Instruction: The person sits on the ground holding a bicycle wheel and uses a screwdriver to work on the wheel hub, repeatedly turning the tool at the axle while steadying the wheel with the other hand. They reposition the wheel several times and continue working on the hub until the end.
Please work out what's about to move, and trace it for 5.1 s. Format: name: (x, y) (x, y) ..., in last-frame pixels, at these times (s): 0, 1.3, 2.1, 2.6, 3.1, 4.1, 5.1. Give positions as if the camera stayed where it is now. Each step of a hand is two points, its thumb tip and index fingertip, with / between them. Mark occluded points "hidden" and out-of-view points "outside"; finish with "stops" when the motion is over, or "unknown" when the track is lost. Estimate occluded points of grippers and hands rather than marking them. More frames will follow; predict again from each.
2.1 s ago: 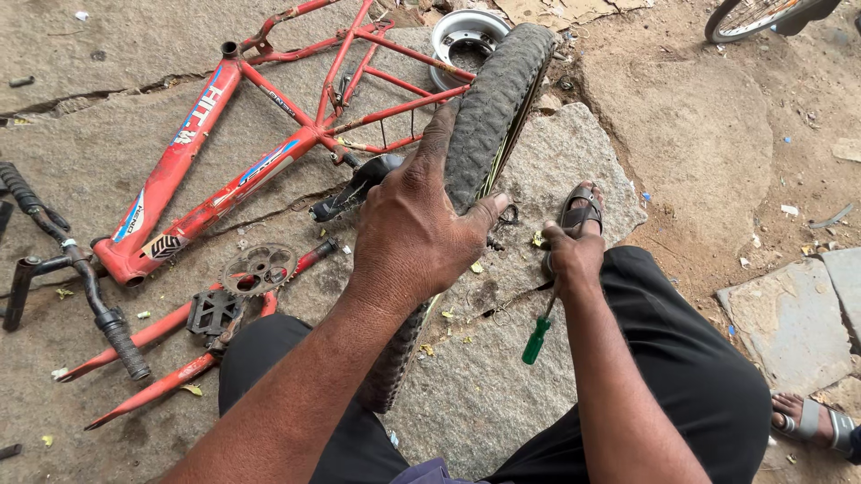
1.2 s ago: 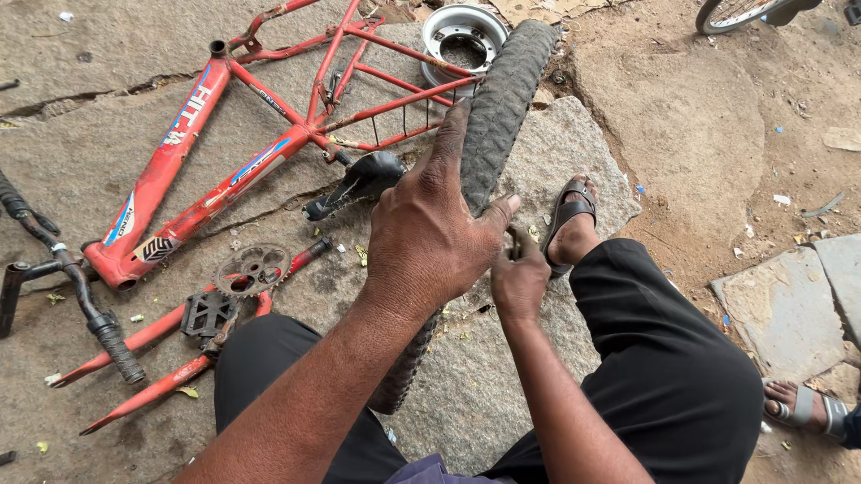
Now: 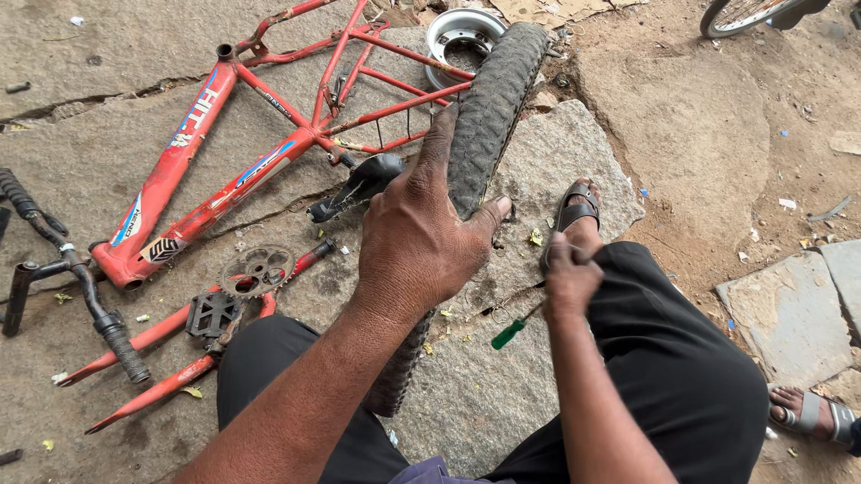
bicycle wheel with knobby tire: (460, 215) (467, 216) (471, 208) (476, 204) (458, 230) stops
green-handled screwdriver: (522, 321) (526, 326) (537, 292) (483, 343) (448, 325) (452, 319) (537, 295)
right hand: (558, 236)/(557, 250) (536, 232)/(537, 230) (484, 244)/(492, 249) (504, 238)/(493, 263) (471, 259)/(470, 262) (468, 254)/(470, 254) (478, 254)/(474, 249)

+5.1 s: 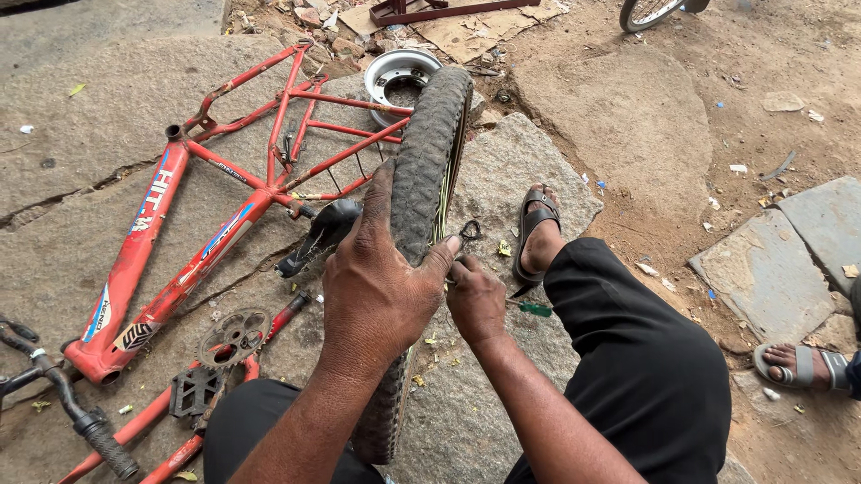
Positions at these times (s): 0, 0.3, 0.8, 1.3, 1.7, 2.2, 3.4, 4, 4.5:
green-handled screwdriver: (517, 304) (520, 319) (496, 336) (495, 332) (495, 330) (504, 354) (433, 358) (476, 346) (469, 350)
left hand: (457, 246)/(377, 163) (468, 248)/(388, 161) (454, 245)/(371, 163) (457, 248)/(375, 165) (460, 254)/(382, 166) (445, 273)/(371, 178) (454, 252)/(377, 167) (445, 240)/(364, 159) (452, 250)/(372, 165)
right hand: (452, 275)/(447, 271) (464, 278)/(471, 274) (468, 261)/(476, 258) (459, 272)/(469, 280) (467, 258)/(472, 258) (476, 294)/(484, 291) (443, 273)/(444, 279) (518, 276)/(521, 286) (446, 286)/(465, 259)

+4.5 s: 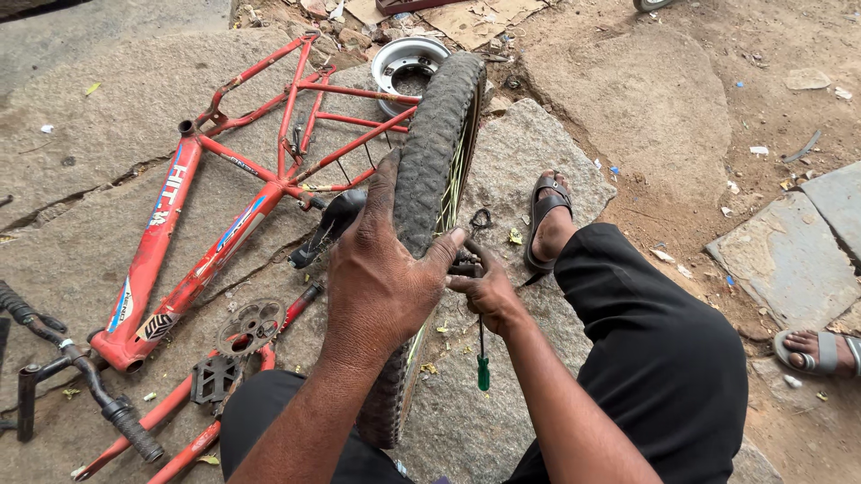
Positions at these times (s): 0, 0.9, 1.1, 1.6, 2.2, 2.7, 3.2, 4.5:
bicycle wheel with knobby tire: (424, 249) (380, 234) (379, 242) (376, 241) (385, 228) (375, 225) (368, 230) (392, 211)
green-handled screwdriver: (482, 339) (464, 347) (436, 336) (423, 320) (464, 296) (555, 292) (484, 326) hidden
left hand: (462, 237)/(381, 153) (374, 224)/(306, 143) (361, 253)/(301, 164) (354, 242)/(284, 164) (397, 210)/(327, 130) (379, 186)/(292, 120) (369, 214)/(276, 136) (408, 232)/(310, 145)
right hand: (457, 275)/(476, 248) (425, 276)/(443, 247) (394, 270)/(417, 239) (409, 247)/(405, 251) (469, 232)/(471, 234) (548, 203)/(552, 205) (444, 270)/(454, 246) (435, 251)/(436, 248)

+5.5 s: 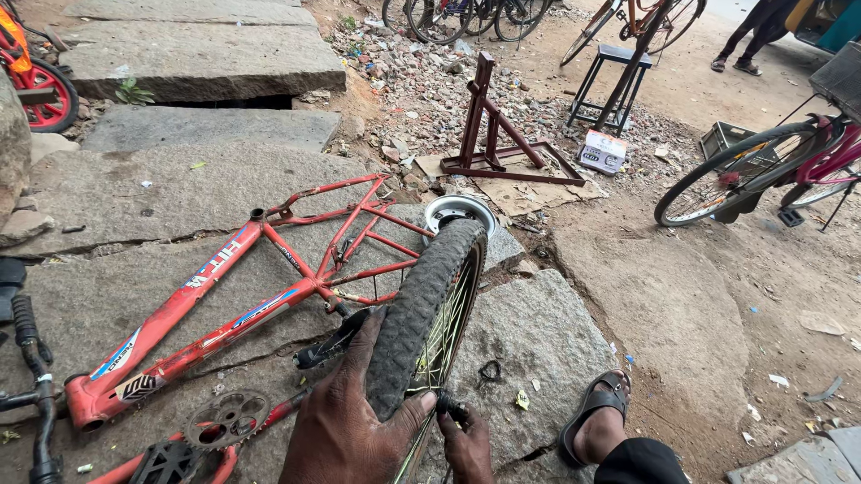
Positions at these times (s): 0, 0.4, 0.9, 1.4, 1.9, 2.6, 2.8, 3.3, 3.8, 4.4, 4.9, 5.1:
bicycle wheel with knobby tire: (420, 370) (414, 379) (400, 392) (403, 393) (411, 377) (413, 375) (414, 370) (415, 368) (416, 372) (412, 387) (415, 380) (404, 382)
green-handled screwdriver: (447, 476) (462, 481) (524, 472) outside outside (470, 452) (504, 470) (511, 475) outside outside (558, 423) (570, 389)
left hand: (431, 401)/(370, 306) (436, 395)/(378, 297) (423, 389)/(366, 298) (422, 398)/(363, 307) (428, 396)/(368, 305) (428, 387)/(373, 303) (426, 384)/(369, 297) (424, 387)/(366, 294) (430, 385)/(369, 297) (440, 388)/(379, 291) (457, 405)/(386, 307) (444, 404)/(377, 303)
right hand: (440, 412)/(450, 404) (495, 403)/(494, 400) (573, 396)/(576, 393) (453, 428)/(463, 414) (437, 421)/(445, 412) (555, 386)/(551, 395) (560, 390)/(558, 405) (529, 402)/(528, 406) (500, 432)/(494, 437) outside (553, 431)/(569, 431) (563, 410)/(564, 398)

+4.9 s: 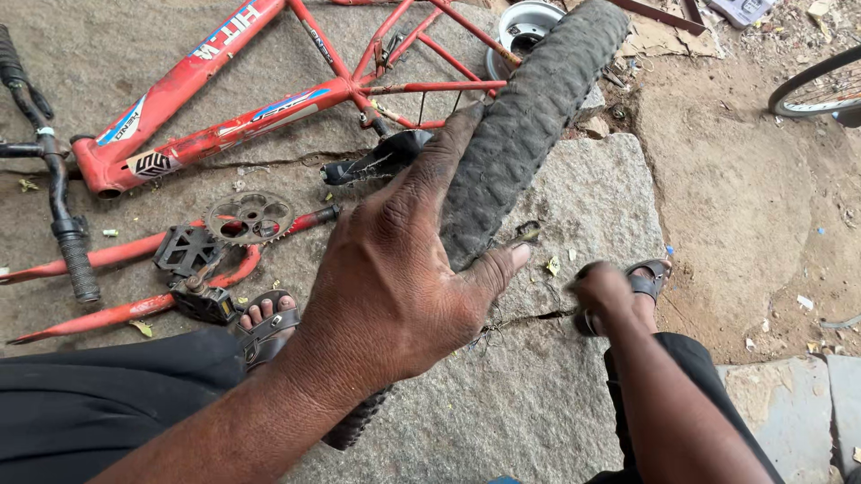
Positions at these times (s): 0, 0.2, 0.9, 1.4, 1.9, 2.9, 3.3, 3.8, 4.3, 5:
bicycle wheel with knobby tire: (478, 215) (468, 214) (469, 216) (458, 226) (459, 226) (416, 201) (403, 173) (420, 183) (472, 212) (499, 218)
green-handled screwdriver: (570, 286) (597, 260) (526, 329) (577, 298) (571, 250) (631, 197) (643, 178) (659, 153) hidden hidden
small black bearing ring: (527, 230) (527, 230) (527, 230) (527, 230) (527, 230) (537, 181) (568, 157) (604, 130) stops
flat metal strip tool: hidden hidden hidden hidden hidden hidden hidden hidden (656, 159) (466, 285)
left hand: (524, 257)/(458, 105) (512, 253)/(453, 91) (520, 259)/(451, 91) (506, 265)/(444, 84) (499, 273)/(435, 98) (450, 292)/(384, 97) (466, 294)/(404, 78) (495, 311)/(432, 97) (497, 257)/(439, 99) (487, 247)/(455, 110)
right hand: (563, 292)/(578, 295) (582, 277)/(586, 267) (546, 312)/(549, 307) (595, 269)/(605, 266) (588, 228)/(595, 225) (633, 181)/(640, 182) (638, 140)/(644, 145) (657, 166)/(668, 167) (644, 211)/(637, 225) (453, 285)/(446, 309)

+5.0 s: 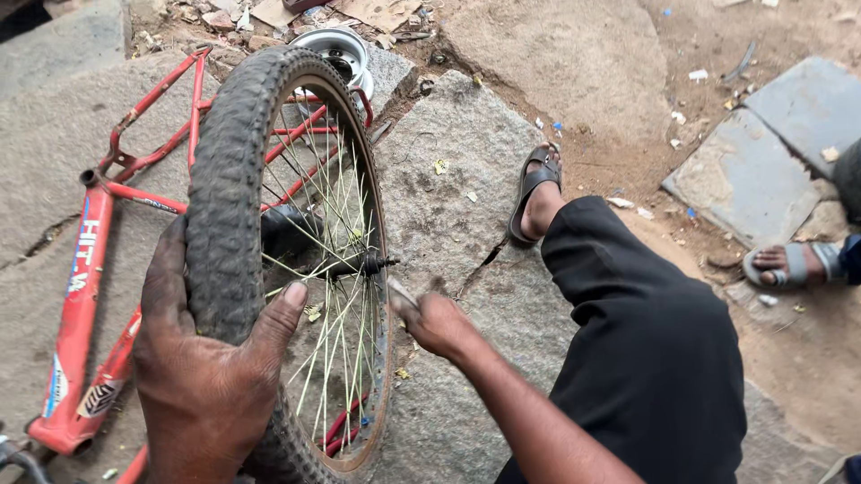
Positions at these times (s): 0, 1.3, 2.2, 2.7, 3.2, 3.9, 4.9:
bicycle wheel with knobby tire: (296, 262) (302, 279) hidden hidden (322, 242) (324, 268) (302, 274)
green-handled screwdriver: hidden (503, 346) (494, 364) (494, 362) (533, 374) (575, 376) (506, 334)
flat metal strip tool: (404, 293) (400, 296) (391, 278) (394, 272) (403, 264) (419, 252) (398, 274)
left hand: (301, 291)/(189, 222) (322, 330)/(201, 241) unknown
right hand: (391, 303)/(406, 322) (404, 297)/(415, 307) (403, 296)/(412, 301) (402, 296)/(406, 308) (406, 274)/(414, 271) (416, 255)/(423, 253) (403, 282)/(410, 293)

